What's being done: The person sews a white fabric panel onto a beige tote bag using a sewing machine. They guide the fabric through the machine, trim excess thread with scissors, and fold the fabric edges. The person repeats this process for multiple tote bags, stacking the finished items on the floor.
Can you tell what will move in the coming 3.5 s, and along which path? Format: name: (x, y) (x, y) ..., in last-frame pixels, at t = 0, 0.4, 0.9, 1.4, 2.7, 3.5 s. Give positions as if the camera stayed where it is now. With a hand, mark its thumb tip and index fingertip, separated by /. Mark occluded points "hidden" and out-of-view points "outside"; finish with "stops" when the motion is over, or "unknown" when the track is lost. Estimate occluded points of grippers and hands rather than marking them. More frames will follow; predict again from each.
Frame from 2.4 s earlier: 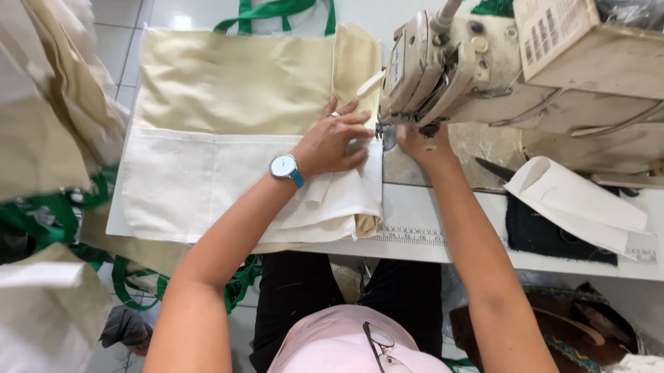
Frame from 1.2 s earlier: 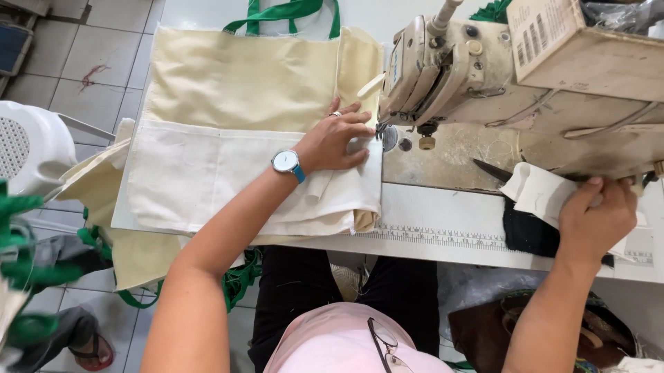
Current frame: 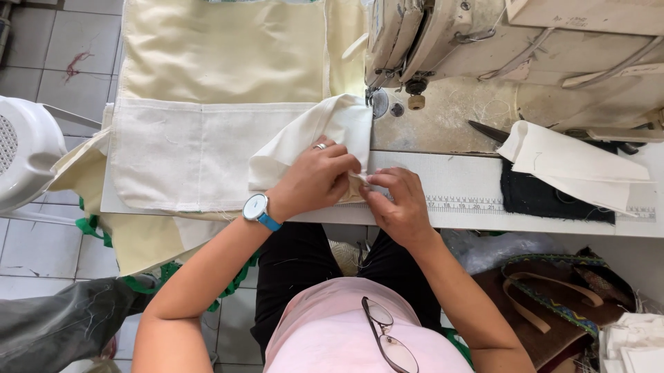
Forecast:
beige and white tote bag with green handles: (241, 105) (241, 106) (239, 103) (239, 93) (243, 49) (244, 33)
left hand: (346, 176)/(353, 172) (350, 193)/(363, 177) (365, 198)/(370, 163) (365, 183)/(364, 150) (351, 145)/(355, 131) (357, 133)/(364, 104)
right hand: (362, 187)/(365, 194) (360, 194)/(366, 198) (361, 195)/(362, 197) (361, 181)/(366, 184) (365, 139)/(372, 140) (371, 142)/(371, 120)

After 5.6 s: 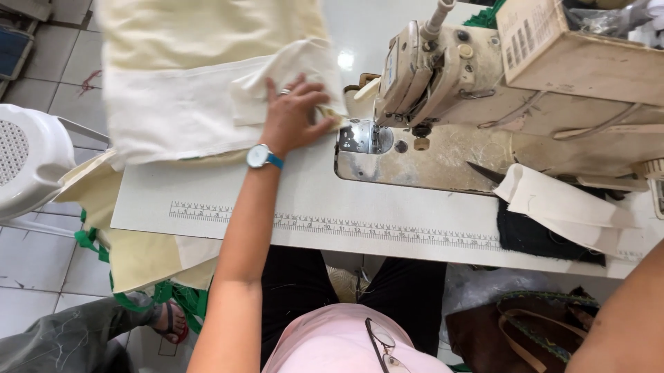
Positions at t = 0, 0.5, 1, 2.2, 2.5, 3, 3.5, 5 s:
beige and white tote bag with green handles: (216, 62) (186, 133) (206, 165) (198, 177) (196, 179) (196, 174) (194, 175) (176, 150)
black scissors: (488, 173) (488, 173) hidden (408, 223) (418, 209) (347, 148) (534, 227) (566, 224)
loose folded white fabric piece: (558, 209) (537, 185) (448, 153) stops
left hand: (335, 124)/(331, 104) (319, 175)/(311, 151) (335, 199)/(330, 181) (297, 114)/(296, 115) (293, 113)/(290, 114) (292, 120)/(291, 119) (259, 119)/(249, 114) (217, 178)/(177, 157)

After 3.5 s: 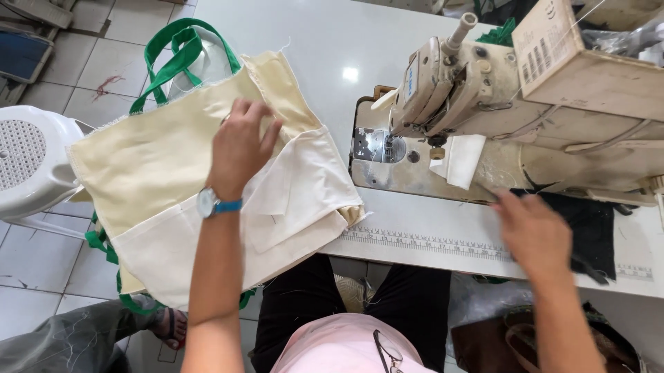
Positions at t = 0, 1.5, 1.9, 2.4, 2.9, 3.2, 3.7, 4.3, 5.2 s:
beige and white tote bag with green handles: (213, 174) (200, 148) (208, 149) (72, 281) (104, 244) (217, 200) (202, 186) (207, 195) (193, 197)
black scissors: (545, 233) (575, 228) stops
left hand: (277, 122)/(267, 117) (236, 178)/(198, 156) (268, 246)/(260, 240) unknown
right hand: (495, 203)/(494, 193) (381, 255)/(381, 237) (275, 193)/(255, 132) (155, 312)/(158, 270) (169, 293)/(175, 290) (310, 283)/(312, 280) (391, 217)/(393, 207) (398, 204)/(395, 199) (355, 171)/(347, 170)

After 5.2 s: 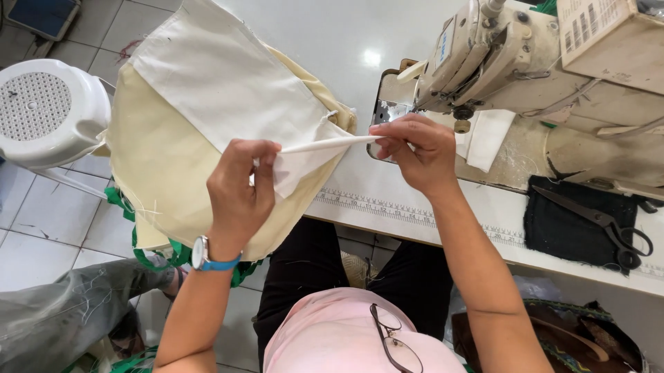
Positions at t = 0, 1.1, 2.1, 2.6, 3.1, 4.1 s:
beige and white tote bag with green handles: (220, 145) (217, 139) (227, 149) (225, 140) (228, 149) (243, 148)
left hand: (265, 151)/(278, 149) (274, 155)/(257, 137) (382, 191)/(391, 183) (334, 141)/(349, 136) (333, 144)/(339, 144) (366, 160)/(368, 155)
right hand: (379, 135)/(372, 132) (343, 116)/(335, 119) (386, 196)/(374, 199) (351, 188)/(352, 183) (362, 177)/(355, 169) (361, 174)/(370, 167)

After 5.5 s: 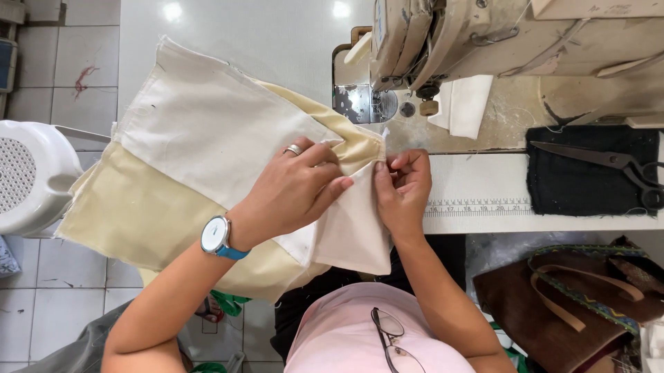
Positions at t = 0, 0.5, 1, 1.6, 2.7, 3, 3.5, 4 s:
beige and white tote bag with green handles: (218, 192) (217, 190) (213, 192) (220, 198) (220, 194) (216, 207) (213, 206) (224, 181)
left hand: (349, 183)/(338, 183) (348, 143)/(346, 139) (369, 158)/(371, 145) (340, 163)/(350, 149) (359, 169)/(365, 146) (356, 184)/(361, 148) (355, 188)/(364, 147) (362, 156)/(372, 122)
right hand: (382, 163)/(399, 167) (382, 166)/(398, 166) (373, 157)/(388, 154) (362, 146)/(362, 130) (375, 144)/(374, 123) (375, 119)/(372, 111) (384, 123)/(378, 122) (393, 125)/(383, 128)

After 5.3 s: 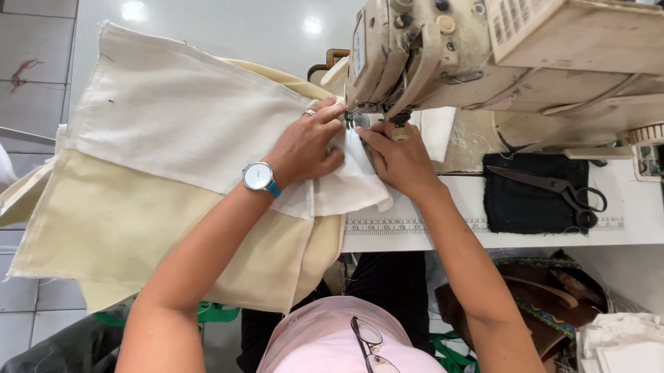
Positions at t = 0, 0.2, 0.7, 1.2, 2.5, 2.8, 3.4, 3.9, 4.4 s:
beige and white tote bag with green handles: (192, 181) (195, 187) (199, 187) (215, 205) (204, 211) (204, 210) (206, 212) (208, 203) (208, 201)
left hand: (336, 149)/(341, 129) (346, 167)/(348, 159) (334, 215)/(329, 211) (350, 200)/(344, 198) (348, 222)/(347, 220) (354, 219)/(351, 223) (351, 238)/(354, 223) (305, 200)/(295, 184) (361, 184)/(364, 156)
right hand: (373, 145)/(360, 134) (371, 164)/(362, 142) (380, 219)/(374, 210) (383, 205)/(384, 207) (363, 225)/(383, 215) (362, 215)/(364, 219) (349, 224)/(351, 225) (345, 231)/(349, 224) (345, 230)/(351, 224)

